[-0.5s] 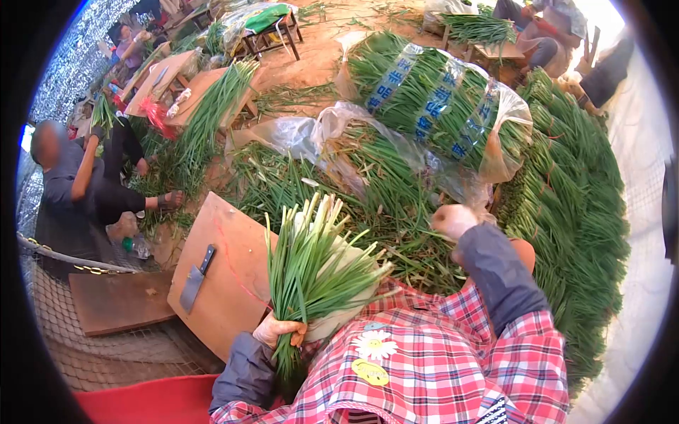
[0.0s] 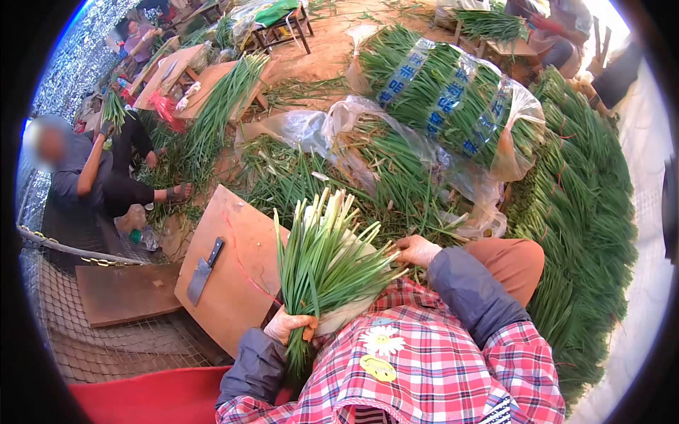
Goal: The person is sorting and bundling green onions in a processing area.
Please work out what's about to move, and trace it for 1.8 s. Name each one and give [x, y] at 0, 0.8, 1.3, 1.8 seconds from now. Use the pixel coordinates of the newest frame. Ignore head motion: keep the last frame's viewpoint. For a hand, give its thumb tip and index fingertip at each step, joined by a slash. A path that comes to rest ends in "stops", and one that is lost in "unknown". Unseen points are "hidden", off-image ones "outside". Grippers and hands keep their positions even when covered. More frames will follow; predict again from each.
single green onion stalk: hidden hidden [353, 238] [422, 202]
left hand: [311, 320]/[313, 319] [317, 320]/[320, 312] [325, 323]/[326, 312] [323, 329]/[321, 308]
right hand: [389, 256]/[389, 253] [379, 277]/[375, 279] [374, 207]/[370, 204] [468, 158]/[470, 156]

